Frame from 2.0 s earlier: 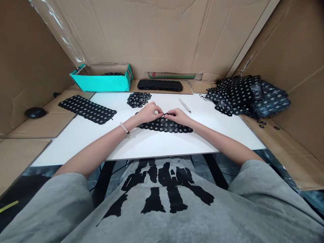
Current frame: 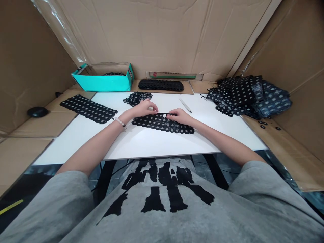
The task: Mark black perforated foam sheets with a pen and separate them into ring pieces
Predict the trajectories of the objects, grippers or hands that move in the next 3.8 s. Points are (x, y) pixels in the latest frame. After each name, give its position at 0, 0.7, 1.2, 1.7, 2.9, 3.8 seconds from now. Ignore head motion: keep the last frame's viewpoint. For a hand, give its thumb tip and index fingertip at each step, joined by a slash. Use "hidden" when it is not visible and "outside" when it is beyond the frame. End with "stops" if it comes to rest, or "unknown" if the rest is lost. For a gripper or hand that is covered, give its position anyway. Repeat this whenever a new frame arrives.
left hand: (157, 113)/(157, 113) (146, 109)/(132, 95) (140, 101)/(133, 92) (139, 103)/(137, 93) (125, 98)/(125, 97) unknown

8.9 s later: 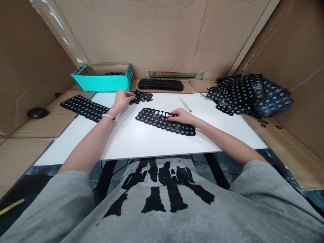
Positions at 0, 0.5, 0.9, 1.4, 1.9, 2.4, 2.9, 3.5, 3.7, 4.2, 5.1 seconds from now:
black perforated foam sheet: (165, 122) (165, 122) (165, 122) (164, 121) (166, 121) (170, 120) (172, 119) (177, 115) (175, 116) stops
left hand: (134, 97)/(134, 96) (158, 115)/(160, 110) (152, 112)/(151, 109) (147, 105)/(144, 105) unknown
right hand: (167, 119)/(172, 121) (167, 119)/(171, 121) (167, 119)/(172, 121) (167, 118)/(172, 120) (168, 120)/(174, 121) (174, 117)/(177, 119) (182, 116)/(182, 112) (191, 111)/(192, 109) (173, 105)/(172, 102) (156, 109)/(156, 111) (155, 107)/(154, 109)

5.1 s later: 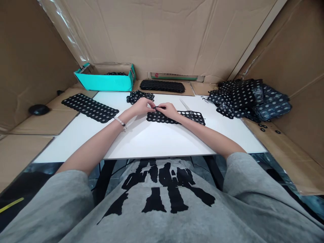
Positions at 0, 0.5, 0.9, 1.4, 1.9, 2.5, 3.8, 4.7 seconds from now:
left hand: (155, 111)/(155, 109) (135, 94)/(136, 95) (154, 109)/(150, 109) (155, 109)/(152, 109) (137, 95)/(138, 95) (157, 108)/(155, 107) (149, 100)/(149, 100) (140, 95)/(139, 94)
right hand: (156, 108)/(155, 110) (157, 109)/(158, 112) (158, 107)/(157, 109) (157, 104)/(159, 110) (157, 108)/(162, 111) stops

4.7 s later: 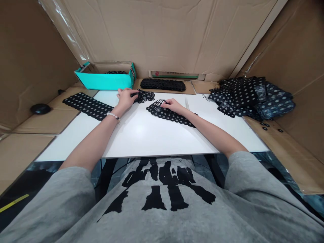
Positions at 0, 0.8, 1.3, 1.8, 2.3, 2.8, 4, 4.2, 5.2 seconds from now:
left hand: (140, 93)/(139, 93) (156, 102)/(155, 105) (143, 93)/(141, 95) (157, 105)/(158, 106) (157, 103)/(156, 106) (140, 94)/(141, 91) (163, 110)/(160, 108) (162, 105)/(159, 106) (164, 107)/(162, 106)
right hand: (160, 105)/(164, 108) (163, 107)/(166, 109) (162, 106)/(165, 108) (162, 107)/(164, 108) (164, 110)/(167, 110) (167, 112)/(168, 111) (165, 111)/(163, 108) (165, 112)/(166, 111) (162, 105)/(165, 107)

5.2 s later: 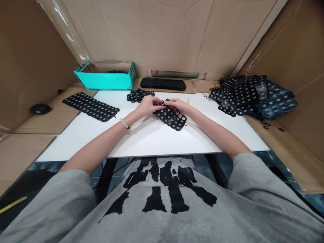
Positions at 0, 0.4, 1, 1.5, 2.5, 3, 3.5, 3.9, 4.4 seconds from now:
black perforated foam sheet: (170, 116) (166, 113) (166, 114) (169, 115) (164, 112) (164, 113) (162, 111) (164, 112) (161, 109)
left hand: (164, 107)/(162, 106) (156, 100)/(154, 102) (145, 95)/(145, 95) (164, 107)/(163, 104) (150, 98)/(150, 97) (159, 104)/(160, 105) unknown
right hand: (162, 104)/(165, 106) (161, 106)/(165, 109) (162, 108)/(165, 110) (162, 104)/(163, 107) (161, 108)/(164, 110) (164, 112)/(164, 110) (162, 111)/(164, 110) (161, 108)/(161, 108) (161, 112)/(164, 111)

